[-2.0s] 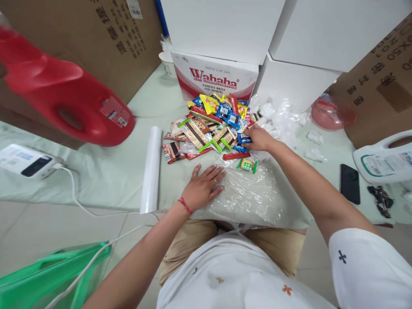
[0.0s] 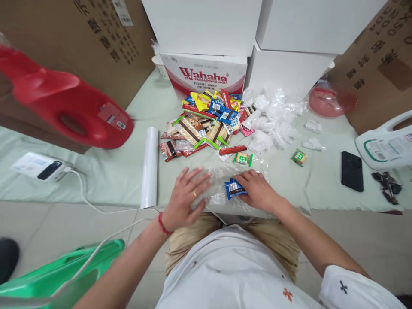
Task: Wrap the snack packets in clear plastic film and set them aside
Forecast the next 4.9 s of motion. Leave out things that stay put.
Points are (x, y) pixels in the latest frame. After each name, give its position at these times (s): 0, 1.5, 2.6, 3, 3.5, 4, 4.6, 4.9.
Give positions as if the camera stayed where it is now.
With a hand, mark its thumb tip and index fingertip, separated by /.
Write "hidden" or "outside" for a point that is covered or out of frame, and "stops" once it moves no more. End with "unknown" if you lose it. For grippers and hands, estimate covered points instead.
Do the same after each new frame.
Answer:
blue snack packets: (235, 188) (240, 184) (249, 193) (250, 194) (248, 194) (241, 185) (236, 186) (245, 190)
clear plastic film sheet: (235, 186) (238, 177) (247, 186) (250, 190) (250, 194) (242, 186) (236, 186) (248, 195)
left hand: (209, 202)/(219, 185) (224, 195)/(235, 190) (245, 197)/(252, 194) (246, 197)/(252, 195) (245, 197)/(250, 196) (226, 187)/(233, 186) (230, 182)/(227, 185) (238, 185)/(243, 182)
right hand: (239, 195)/(232, 180) (262, 163)/(260, 155) (265, 168)/(265, 171) (252, 175)/(251, 176) (251, 184)/(252, 176) (248, 198)/(234, 190) (244, 196)/(231, 191) (262, 200)/(249, 192)

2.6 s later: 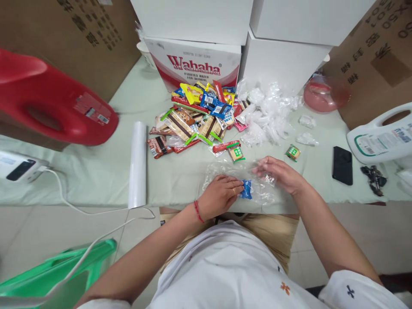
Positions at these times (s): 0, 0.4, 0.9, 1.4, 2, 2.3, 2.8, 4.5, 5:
blue snack packets: (243, 189) (244, 190) (243, 191) (235, 182) (230, 183) (240, 187) (240, 186) hidden hidden
clear plastic film sheet: (241, 182) (244, 187) (244, 191) (236, 183) (230, 183) (242, 192) (243, 193) hidden hidden
left hand: (239, 193)/(247, 190) (240, 194)/(246, 191) (239, 193)/(244, 192) (219, 184)/(227, 183) (223, 179)/(220, 182) (232, 181)/(237, 178) (231, 182)/(240, 180) (246, 174)/(249, 173) (222, 184)/(229, 181)
right hand: (259, 164)/(259, 167) (246, 171)/(245, 172) (245, 181)/(246, 172) (242, 194)/(228, 187) (239, 192)/(225, 188) (256, 196)/(242, 188) (250, 198)/(243, 196) unknown

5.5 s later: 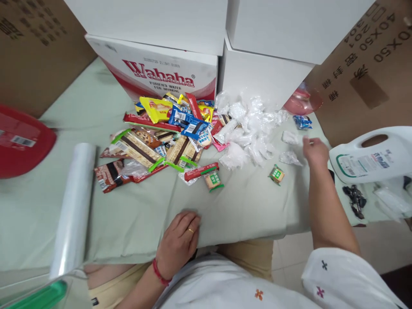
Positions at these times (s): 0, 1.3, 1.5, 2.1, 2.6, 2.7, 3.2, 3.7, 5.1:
clear plastic film sheet: (290, 159) (219, 205) (210, 205) (205, 222) (211, 221) (211, 216) (213, 220) (203, 220) (199, 228)
left hand: (195, 225)/(206, 220) (189, 209)/(191, 211) (217, 215)/(214, 223) (196, 221)/(196, 223) (211, 213)/(210, 221) (213, 213)/(213, 220) (188, 205)/(190, 212) (183, 211)/(187, 215) (172, 215)/(173, 225)
right hand: (298, 144)/(301, 149) (230, 205)/(235, 207) (223, 214)/(226, 216) (215, 216)/(219, 207) (225, 210)/(226, 203) (225, 209)/(224, 203) (236, 202)/(237, 209) (217, 210)/(221, 207) (226, 225)/(227, 224)

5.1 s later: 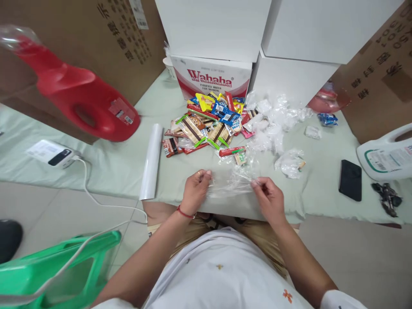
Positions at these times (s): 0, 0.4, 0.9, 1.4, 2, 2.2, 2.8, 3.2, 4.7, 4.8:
red snack stick packets: (232, 151) (232, 151) (232, 151) (232, 151) (232, 151) (232, 151) (228, 107) (207, 112) (229, 175) (229, 175)
clear plastic film sheet: (232, 182) (236, 191) (223, 194) (233, 192) (243, 190) (244, 190) (239, 187) (235, 188) stops
left hand: (213, 172)/(211, 182) (206, 178)/(210, 188) (202, 192)/(185, 174) (199, 167)/(200, 175) (220, 179)/(223, 167) (221, 180)/(224, 168) (215, 177)/(221, 165) (215, 177)/(220, 165) (211, 171)/(218, 163) (211, 171)/(218, 162)
right hand: (252, 185)/(251, 187) (259, 200)/(266, 184) (238, 175)/(237, 179) (264, 177)/(264, 182) (272, 181)/(273, 186) (250, 157)/(246, 156) (226, 116)/(228, 112) (210, 120)/(211, 112) (201, 148)/(201, 148) (202, 144)/(201, 140)

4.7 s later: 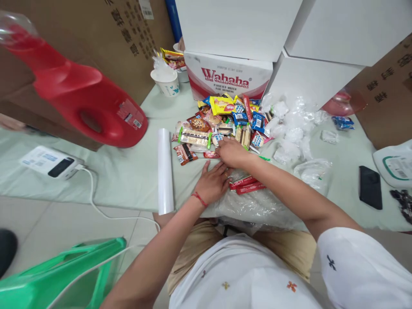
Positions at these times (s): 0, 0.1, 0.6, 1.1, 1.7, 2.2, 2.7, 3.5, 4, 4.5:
red snack stick packets: (247, 185) (247, 185) (247, 185) (242, 181) (244, 189) (256, 188) (256, 188) (260, 192) (252, 197) (246, 195)
clear plastic film sheet: (254, 202) (255, 201) (255, 200) (255, 200) (248, 200) (250, 197) (252, 185) (252, 187) (247, 195) (242, 193)
right hand: (218, 155)/(217, 154) (221, 150)/(218, 146) (244, 110)/(250, 105) (247, 176)/(246, 173) (248, 199)/(248, 181) (286, 231)/(274, 221) (291, 187)/(288, 194) (253, 173)/(253, 174) (258, 203)/(252, 202) (260, 207)/(254, 210)

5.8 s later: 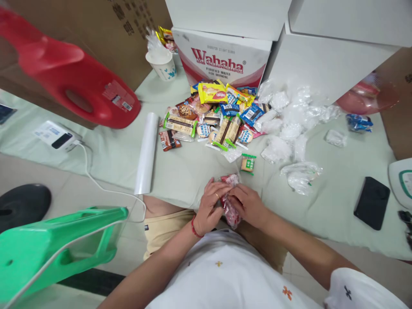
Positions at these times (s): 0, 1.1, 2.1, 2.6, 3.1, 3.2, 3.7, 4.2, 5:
red snack stick packets: (230, 203) (230, 194) (310, 184) (341, 146) (363, 120) (362, 118) (365, 126) stops
clear plastic film sheet: (230, 201) (230, 193) (310, 184) (341, 147) (363, 120) (362, 118) (365, 126) stops
crumpled clear plastic film: (301, 177) (301, 177) (301, 177) (301, 177) (301, 177) (301, 177) (305, 161) (233, 174) (233, 178)
left hand: (225, 203)/(233, 186) (229, 219)/(241, 206) (267, 188)/(262, 176) (220, 182)/(222, 180) (222, 185)/(226, 183) (221, 184)/(226, 183) (230, 189)/(233, 190) (237, 181)/(233, 180) (231, 191)/(224, 194)
right hand: (230, 196)/(228, 200) (238, 219)/(229, 212) (319, 191)/(325, 180) unknown

